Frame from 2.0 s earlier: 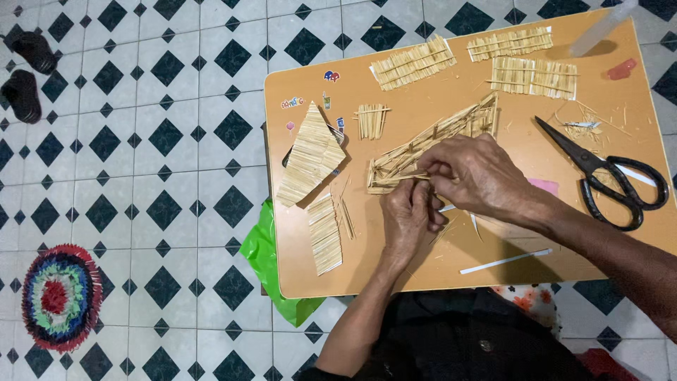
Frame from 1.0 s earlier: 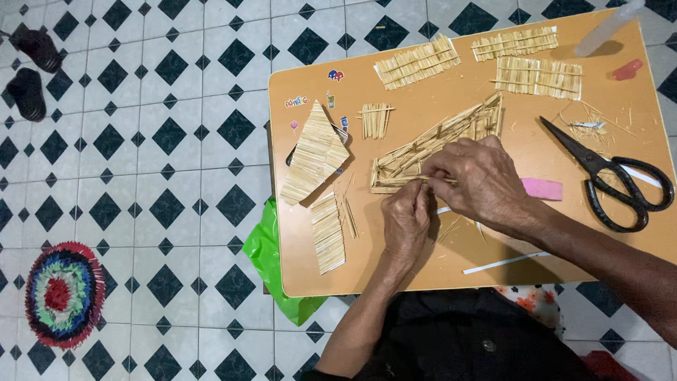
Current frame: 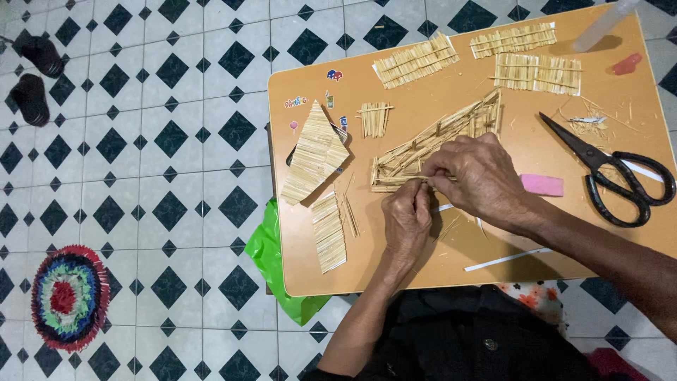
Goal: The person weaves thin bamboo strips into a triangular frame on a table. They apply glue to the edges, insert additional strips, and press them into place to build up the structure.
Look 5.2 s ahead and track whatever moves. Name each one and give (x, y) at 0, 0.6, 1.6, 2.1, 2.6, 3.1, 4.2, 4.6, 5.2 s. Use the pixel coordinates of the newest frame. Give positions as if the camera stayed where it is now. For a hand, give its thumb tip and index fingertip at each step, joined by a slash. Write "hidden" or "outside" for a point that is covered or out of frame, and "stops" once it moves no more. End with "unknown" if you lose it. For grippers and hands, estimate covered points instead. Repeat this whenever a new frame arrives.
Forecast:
left hand: (421, 185)/(427, 196) (420, 186)/(427, 189) (421, 188)/(427, 188) (422, 188)/(427, 181) (421, 182)/(424, 184) (420, 184)/(424, 193) (426, 185)/(426, 192) (424, 185)/(426, 187) (424, 202)/(418, 179)
right hand: (431, 180)/(430, 177) (435, 181)/(431, 176) (433, 180)/(432, 177) (432, 185)/(429, 171) (428, 182)/(426, 175) (430, 184)/(432, 179) (433, 185)/(433, 175) (431, 190)/(429, 173) (479, 178)/(478, 162)

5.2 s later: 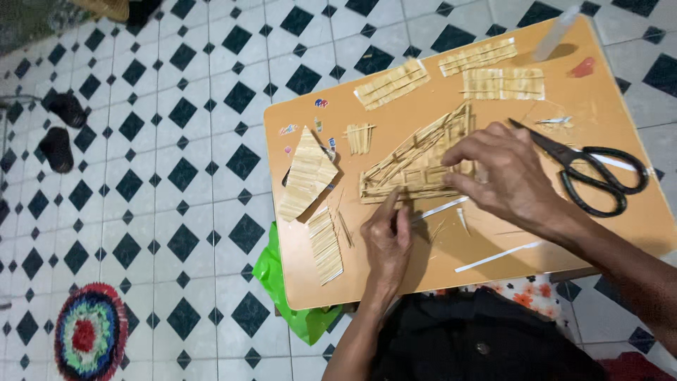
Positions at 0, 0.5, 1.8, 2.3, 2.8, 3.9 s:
long white paper strip: (497, 256) (497, 256) (497, 256) hidden hidden (404, 230)
left hand: (403, 207)/(397, 186) (433, 266)/(437, 250) (476, 261)/(473, 259) (454, 256)/(458, 251) (419, 256)/(425, 258) (314, 251)/(319, 246)
right hand: (448, 180)/(445, 165) (538, 201)/(535, 190) (515, 233)/(515, 230) (482, 244)/(479, 237) (460, 247)/(454, 246) (433, 232)/(423, 226)

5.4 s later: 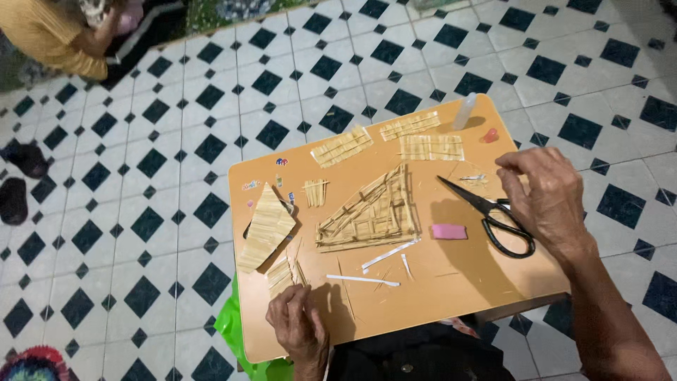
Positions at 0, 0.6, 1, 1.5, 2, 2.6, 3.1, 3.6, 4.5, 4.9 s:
left hand: (305, 301)/(309, 289) (290, 277)/(290, 265) (281, 252)/(283, 243) (289, 234)/(293, 219) (274, 229)/(279, 220) (274, 231)/(275, 221) (275, 231)/(278, 221) (278, 228)/(281, 216) (346, 171)/(354, 160) (355, 181)/(360, 170)
right hand: (502, 168)/(502, 162) (462, 93)/(462, 87) (443, 87)/(436, 99) (448, 117)/(435, 108) (444, 114)/(436, 107) (438, 109)/(434, 103) (438, 109)/(434, 107) (430, 114)/(436, 107) (465, 121)/(462, 88) (466, 131)/(464, 102)

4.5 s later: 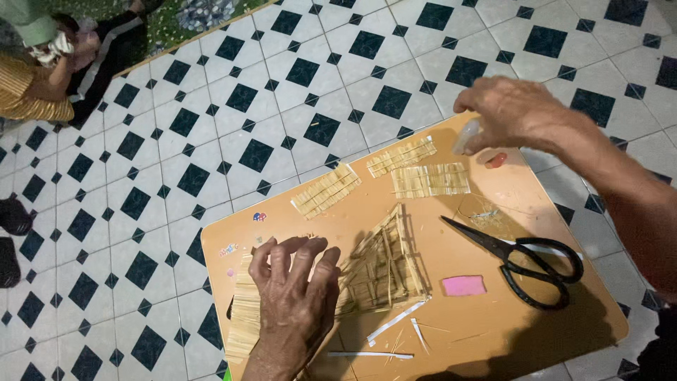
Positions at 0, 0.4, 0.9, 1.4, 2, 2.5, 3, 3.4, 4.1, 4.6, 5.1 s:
translucent glue bottle: (467, 138) (465, 137) (478, 136) (438, 252) stops
left hand: (328, 264)/(336, 253) (341, 272)/(345, 261) (349, 277)/(355, 267) (373, 289)/(374, 279) (369, 248)/(369, 246) (367, 241)/(363, 235) (364, 243)/(364, 235) (362, 242)/(363, 236) (360, 236)/(363, 232) (350, 242)/(351, 234) (309, 307)/(306, 297)
right hand: (467, 153)/(459, 110) (469, 158)/(463, 123) (477, 152)/(481, 136) (447, 259)/(432, 247) (470, 230)/(449, 216) (439, 131)/(444, 133) (433, 128)/(441, 135) (432, 133)/(439, 136) (425, 133)/(436, 135) (465, 164)/(468, 166) (507, 204)/(523, 213)

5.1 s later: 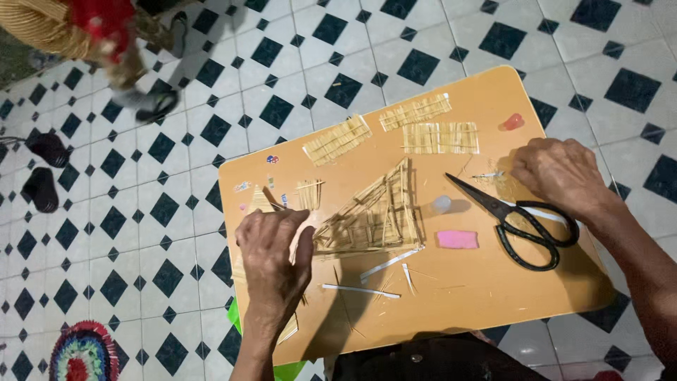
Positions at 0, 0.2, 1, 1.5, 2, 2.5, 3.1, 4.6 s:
left hand: (309, 226)/(307, 216) (319, 225)/(319, 217) (358, 174)/(361, 163) (353, 176)/(353, 166) (353, 176)/(353, 166) (358, 168)/(359, 159) (365, 147)/(367, 140) (364, 133)/(365, 129)
right hand: (516, 165)/(531, 176) (521, 167)/(526, 168) (481, 122)/(480, 118) (450, 113)/(459, 113) (450, 112)/(456, 108) (448, 106)/(453, 100) (450, 103)/(452, 95) (439, 79)/(440, 84)

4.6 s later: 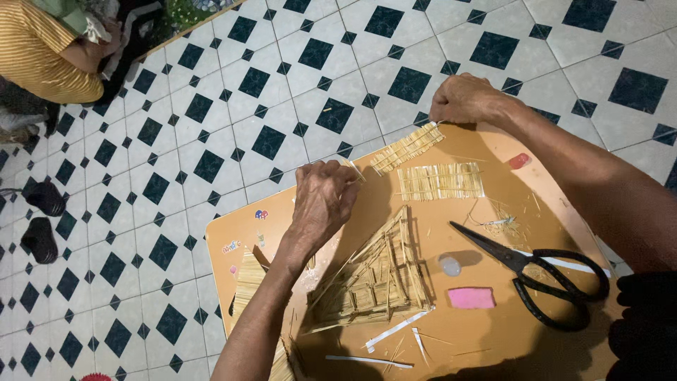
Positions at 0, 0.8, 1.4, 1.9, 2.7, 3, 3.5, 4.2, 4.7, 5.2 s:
narrow rectangular bamboo panel: (406, 149) (409, 142) (403, 138) (401, 134) (399, 137) (395, 159) (400, 273) outside outside outside
left hand: (355, 187)/(355, 183) (369, 130)/(377, 128) (381, 113)/(398, 127) (389, 110)/(402, 124) (396, 110)/(408, 122) (388, 135)/(411, 144) (384, 253)/(411, 252) outside outside outside
right hand: (432, 116)/(433, 119) (433, 107)/(436, 116) (420, 101)/(426, 109) (421, 97)/(424, 106) (415, 94)/(420, 105) (410, 105)/(412, 119) (402, 196)/(414, 209) (426, 366)/(441, 372) (446, 354)/(453, 354) (433, 347)/(443, 350)

